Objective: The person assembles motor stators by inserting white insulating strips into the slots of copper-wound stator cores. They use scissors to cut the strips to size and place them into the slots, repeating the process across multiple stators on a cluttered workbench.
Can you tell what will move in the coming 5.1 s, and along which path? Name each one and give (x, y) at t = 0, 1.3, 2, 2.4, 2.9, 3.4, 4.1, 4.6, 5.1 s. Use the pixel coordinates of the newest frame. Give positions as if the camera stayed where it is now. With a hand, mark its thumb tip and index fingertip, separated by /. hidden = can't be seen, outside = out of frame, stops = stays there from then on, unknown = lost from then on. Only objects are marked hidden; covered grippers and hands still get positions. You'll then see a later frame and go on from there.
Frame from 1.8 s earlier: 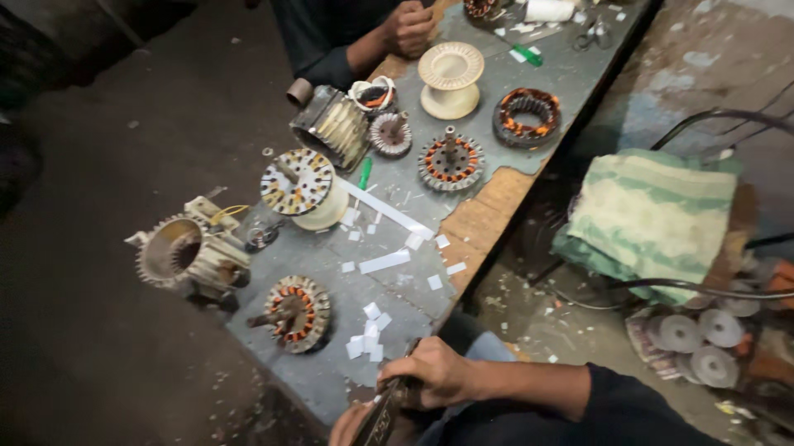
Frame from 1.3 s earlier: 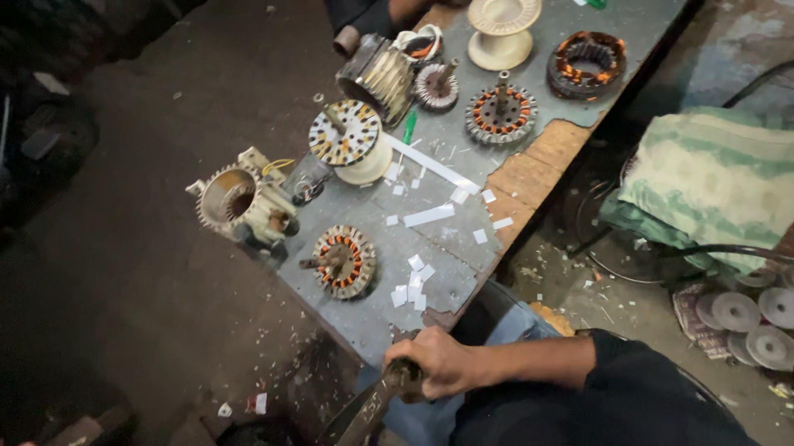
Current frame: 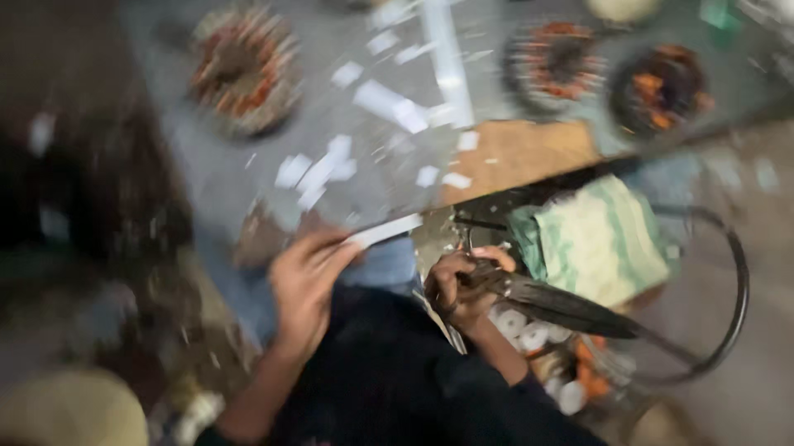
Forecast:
large metal scissors: (533, 295) (486, 192) (490, 196) (503, 213) (425, 297) (405, 272) (473, 211) (454, 92) (464, 143)
short white insulating strip: (385, 230) (383, 218) (387, 219) (393, 216) (364, 190) (389, 187) (391, 143) stops
left hand: (349, 250)/(347, 235) (373, 249)/(381, 234) (376, 251)/(382, 236) (387, 245)/(383, 219) (354, 226)/(351, 210) (369, 228)/(367, 215) (360, 212)/(359, 196) (348, 251)/(352, 237) (371, 255)/(374, 242)
right hand: (442, 265)/(479, 249) (393, 233)/(438, 204) (396, 238)/(440, 208) (401, 234)/(448, 217) (433, 355)/(427, 285) (423, 334)/(399, 268) (445, 258)/(460, 214) (427, 148)/(468, 95) (467, 174)/(479, 131)

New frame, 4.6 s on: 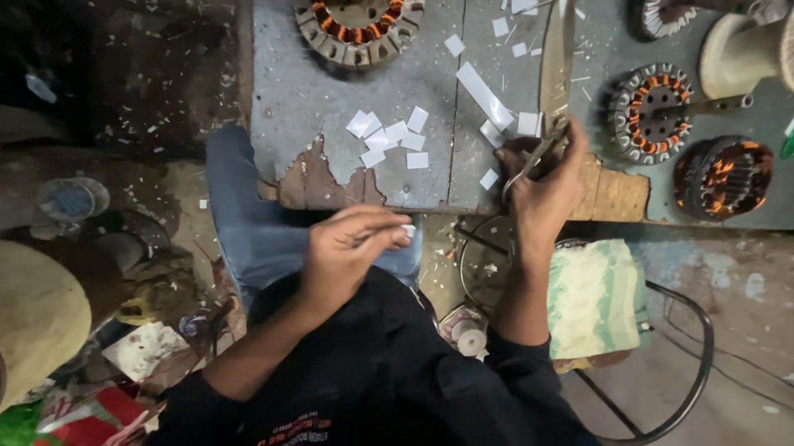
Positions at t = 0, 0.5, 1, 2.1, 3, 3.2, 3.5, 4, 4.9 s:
large metal scissors: (555, 105) (537, 159) (549, 248) (500, 233) (530, 214) (534, 210) (540, 210) (538, 214) (430, 278)
short white insulating strip: (493, 133) (493, 133) (501, 211) (483, 232) (455, 237) (459, 228) (456, 227) (450, 229) (478, 205)
left hand: (396, 232)/(404, 220) (416, 243)/(422, 231) (439, 264)/(447, 252) (413, 215)/(413, 203) (401, 243)/(411, 230) (406, 239)/(417, 226) (408, 239)/(418, 226) (406, 243)/(416, 227) (426, 212)/(429, 198)
right hand: (500, 152)/(569, 115) (525, 190)/(560, 153) (532, 227)/(563, 223) (443, 229)/(492, 209) (431, 235)/(476, 210) (437, 231)/(481, 207) (438, 231)/(483, 207) (434, 236)/(480, 211) (421, 348)/(429, 273)

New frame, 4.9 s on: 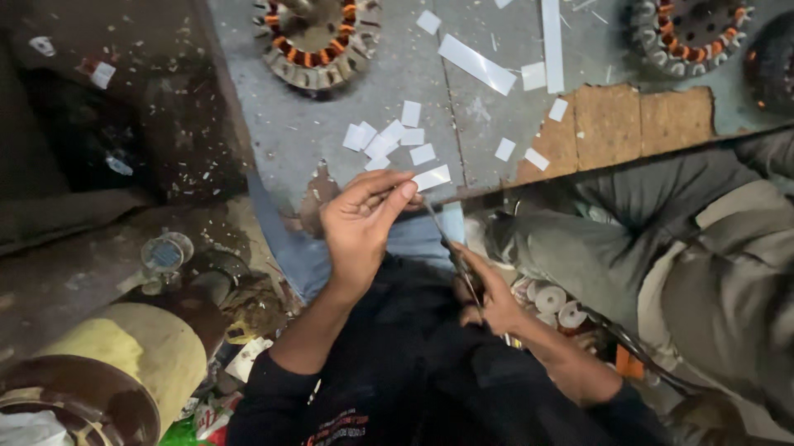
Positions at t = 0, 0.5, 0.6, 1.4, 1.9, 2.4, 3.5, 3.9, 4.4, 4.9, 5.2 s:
large metal scissors: (452, 250) (443, 236) (445, 236) (504, 42) (518, 67) (506, 169) (524, 150) (527, 153) (534, 162) (446, 236) (428, 232)
short white insulating strip: (431, 178) (442, 175) (443, 174) (443, 150) (442, 135) (420, 218) (423, 221) (423, 228) (420, 216) (400, 184) (400, 187)
left hand: (408, 191)/(408, 175) (418, 190)/(418, 174) (416, 190)/(418, 174) (381, 181)/(383, 161) (390, 229)/(393, 217) (404, 223)/(403, 208) (407, 229)/(416, 213) (407, 236)/(413, 225) (413, 230)/(410, 195) (388, 192)/(388, 173) (389, 196)/(389, 177)
right hand: (454, 323)/(451, 245) (435, 291)/(434, 225) (433, 290)/(433, 228) (478, 94)/(533, 47) (457, 139)/(510, 82) (438, 219)/(477, 177) (432, 217)/(480, 169) (432, 223)/(480, 174) (430, 214)/(484, 176) (445, 312)/(449, 234) (434, 311)/(430, 232)

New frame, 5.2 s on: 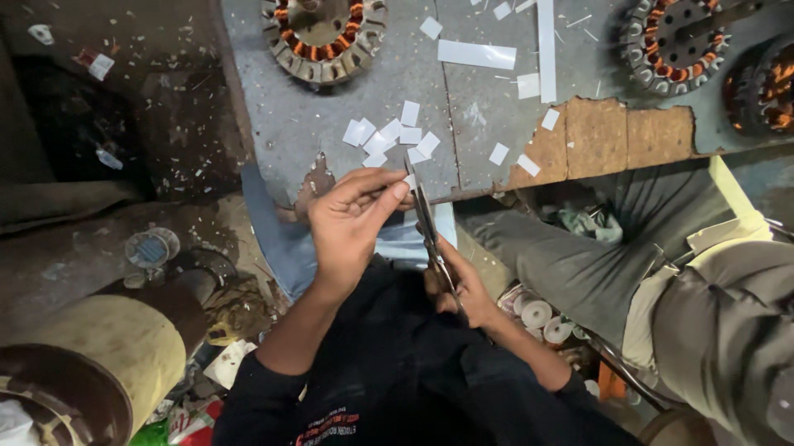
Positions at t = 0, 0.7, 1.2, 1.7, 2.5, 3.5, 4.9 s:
large metal scissors: (429, 232) (428, 231) (589, 55) outside (551, 213) (586, 174) (429, 233)
long white insulating strip: (546, 47) (546, 47) (546, 47) outside (741, 123) (537, 146) (539, 125)
left hand: (398, 190)/(399, 172) (400, 188)/(401, 171) (368, 153)/(367, 133) (415, 213)/(418, 198) (411, 180)/(411, 169) (415, 215)/(422, 199) (394, 203)/(392, 185)
right hand: (433, 309)/(431, 232) (419, 291)/(425, 229) (547, 108)/(610, 78) (564, 21)/outside (462, 194)/(512, 185) (447, 207)/(515, 173) (442, 309)/(430, 232)

